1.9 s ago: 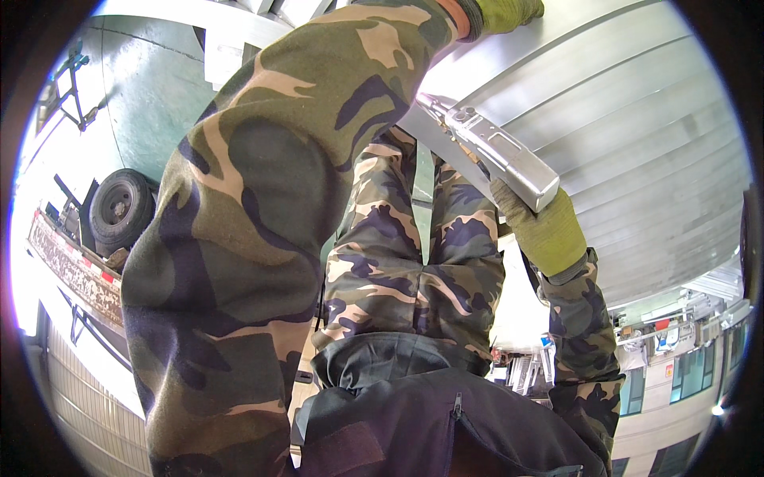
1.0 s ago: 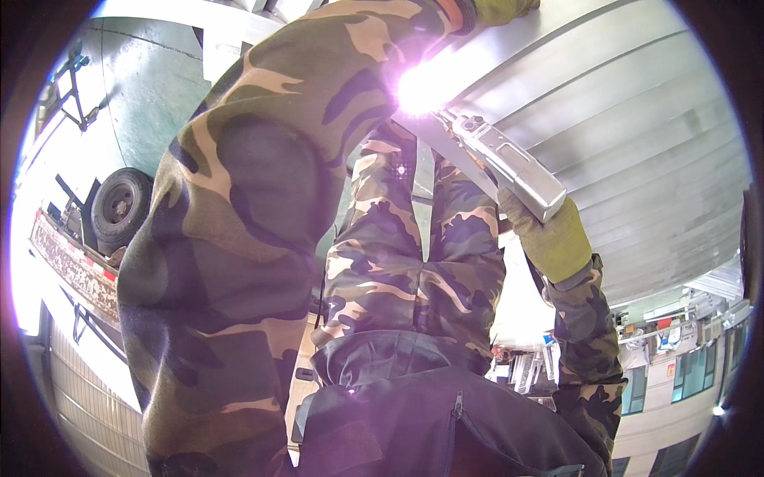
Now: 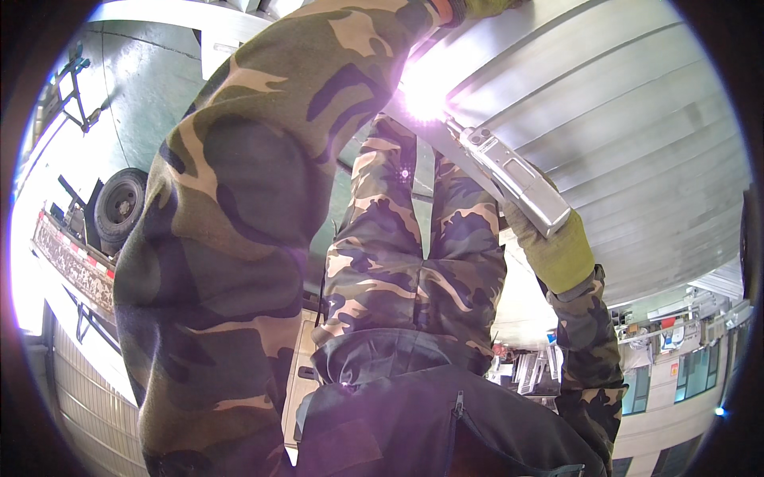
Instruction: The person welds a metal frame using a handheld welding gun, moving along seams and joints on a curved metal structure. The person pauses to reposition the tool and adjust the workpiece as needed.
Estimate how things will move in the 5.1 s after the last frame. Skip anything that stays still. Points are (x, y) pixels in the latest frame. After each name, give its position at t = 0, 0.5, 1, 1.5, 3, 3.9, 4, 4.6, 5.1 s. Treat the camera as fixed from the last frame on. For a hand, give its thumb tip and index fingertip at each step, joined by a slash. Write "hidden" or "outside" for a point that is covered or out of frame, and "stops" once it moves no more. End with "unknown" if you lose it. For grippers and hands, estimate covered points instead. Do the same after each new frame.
silver handheld welding gun: (514, 176) (593, 186) (662, 206) (615, 344) (618, 169) (545, 155) (534, 149) (520, 137) (520, 136)
left hand: outside outside (525, 7)/outside (526, 14)/outside (459, 57)/(491, 40) (468, 49)/(495, 43) (470, 46)/(498, 41) (460, 36)/(500, 38) (461, 35)/(500, 37)
right hand: (508, 205)/(516, 177) (576, 233)/(583, 207) (642, 230)/(647, 192) (604, 359)/(612, 354) (622, 212)/(619, 204) (543, 192)/(542, 177) (531, 186)/(531, 170) (520, 170)/(521, 157) (519, 169)/(520, 155)

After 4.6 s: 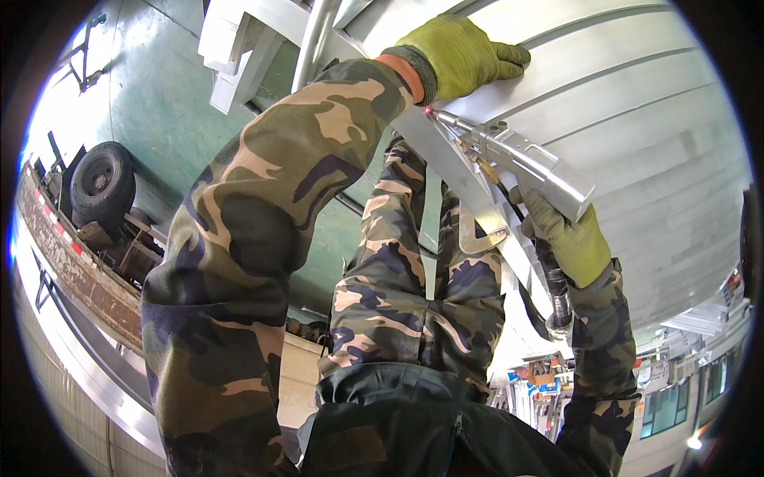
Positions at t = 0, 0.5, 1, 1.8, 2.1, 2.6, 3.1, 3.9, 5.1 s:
silver handheld welding gun: (529, 163) (528, 163) (526, 166) (523, 190) (522, 192) (524, 194) (524, 197) (528, 211) (560, 249)
left hand: (483, 59)/(519, 69) (484, 59)/(520, 68) (480, 60)/(519, 71) (475, 76)/(520, 84) (475, 74)/(523, 82) (475, 67)/(522, 81) (492, 73)/(517, 74) (486, 77)/(516, 83) (513, 84)/(541, 86)
right hand: (527, 195)/(524, 184) (525, 194)/(523, 183) (523, 198)/(519, 186) (520, 219)/(516, 213) (517, 221)/(518, 210) (512, 229)/(521, 197) (516, 227)/(517, 214) (522, 240)/(522, 225) (555, 274)/(552, 260)

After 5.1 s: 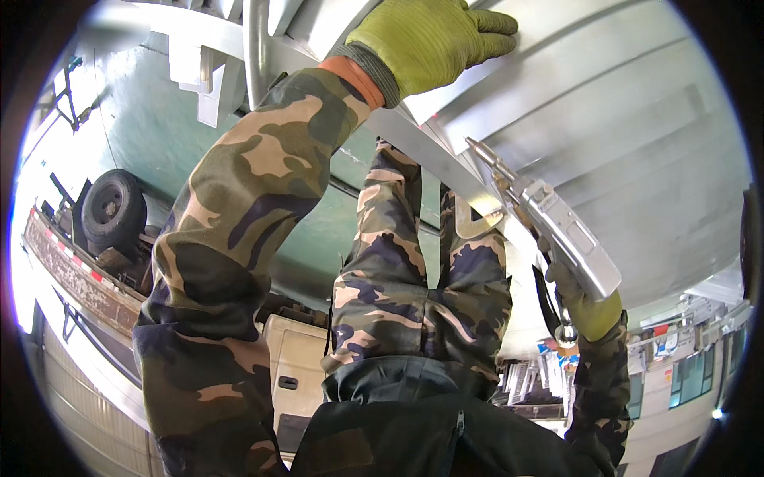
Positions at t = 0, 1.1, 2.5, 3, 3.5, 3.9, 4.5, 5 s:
silver handheld welding gun: (561, 229) (543, 221) (529, 209) (531, 215) (536, 223) (537, 230) (566, 264) (565, 252)
left hand: (472, 43)/(509, 39) (522, 93)/(540, 68) (520, 68)/(536, 58) (514, 69)/(519, 58) (517, 67)/(516, 58) (516, 68)/(513, 55) (524, 98)/(546, 78) (537, 120)/(561, 99)
right hand: (557, 261)/(554, 242) (532, 256)/(540, 218) (518, 232)/(522, 205) (520, 243)/(526, 211) (524, 254)/(533, 219) (525, 259)/(535, 222) (557, 290)/(561, 261) (555, 281)/(568, 242)

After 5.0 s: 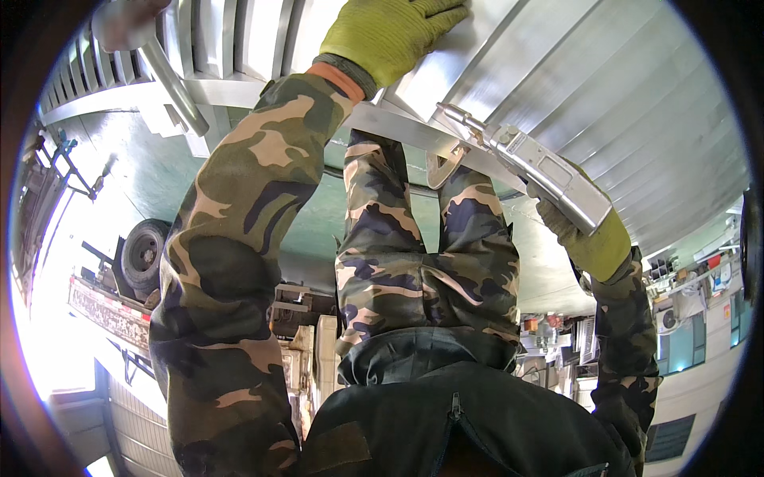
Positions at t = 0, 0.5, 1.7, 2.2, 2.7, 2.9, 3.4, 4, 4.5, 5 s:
silver handheld welding gun: (543, 171) (540, 166) hidden hidden hidden hidden hidden hidden hidden (507, 169)
left hand: (452, 39)/(467, 9) (479, 52)/(457, 2) (483, 49)/outside (482, 49)/outside (476, 47)/outside (477, 48)/outside (477, 50)/outside (481, 48)/outside stops

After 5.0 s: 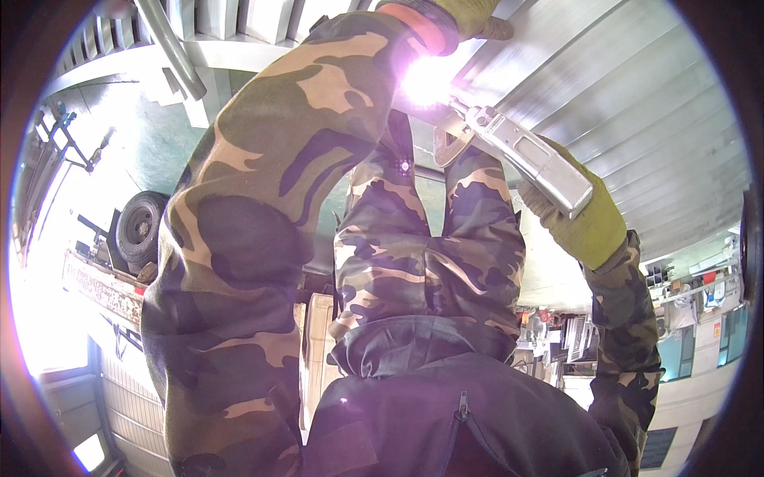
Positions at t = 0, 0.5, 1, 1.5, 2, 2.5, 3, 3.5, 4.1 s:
silver handheld welding gun: (528, 154) (535, 164) (581, 179) (609, 251) (585, 289) (596, 273) (673, 158) (665, 81) (670, 108)
reddish-headed hammer with metal handle: (156, 24) (156, 24) (156, 24) (156, 24) outside outside outside (207, 6) outside
left hand: (513, 32)/outside (512, 34)/outside outside (213, 27)/(166, 32) (231, 9)/(192, 14) (220, 21)/(208, 21) (258, 31)/(231, 25) (275, 26)/(247, 2) (453, 31)/(469, 4)
right hand: (523, 186)/(528, 145) (538, 190)/(534, 149) (569, 212)/(571, 176) (573, 255)/(606, 210) (552, 277)/(597, 245) (565, 273)/(586, 244) (671, 178)/(651, 155) (675, 88)/(648, 62) (667, 126)/(671, 125)

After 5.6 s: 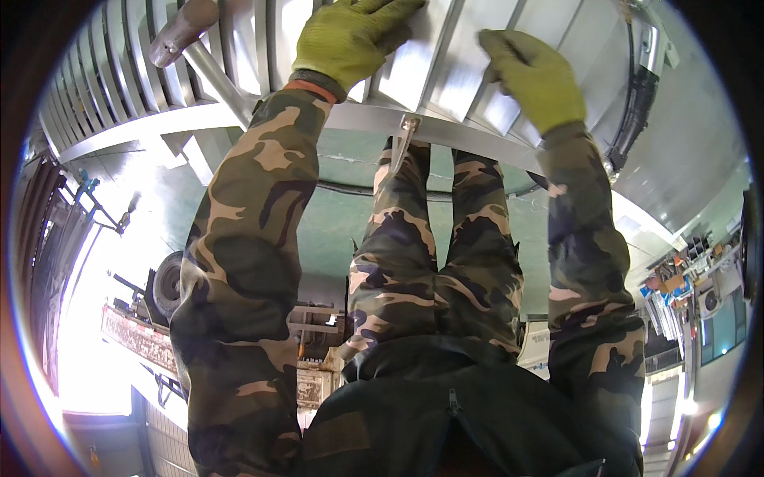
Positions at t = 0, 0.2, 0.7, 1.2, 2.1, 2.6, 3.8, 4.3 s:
silver handheld welding gun: (649, 50) (649, 50) (649, 50) (649, 50) (649, 50) (649, 50) hidden (646, 107)
left hand: (414, 31)/outside (414, 30)/outside (411, 30)/outside (404, 30)/outside (447, 25)/outside (441, 24)/outside (437, 22)/outside (434, 23)/outside
right hand: (476, 39)/(481, 53) (489, 64)/(503, 86) (443, 65)/(472, 79) (438, 65)/(473, 80) (438, 69)/(472, 81) (650, 88)/(659, 89) (668, 43)/(630, 4) (657, 165)/(641, 126)

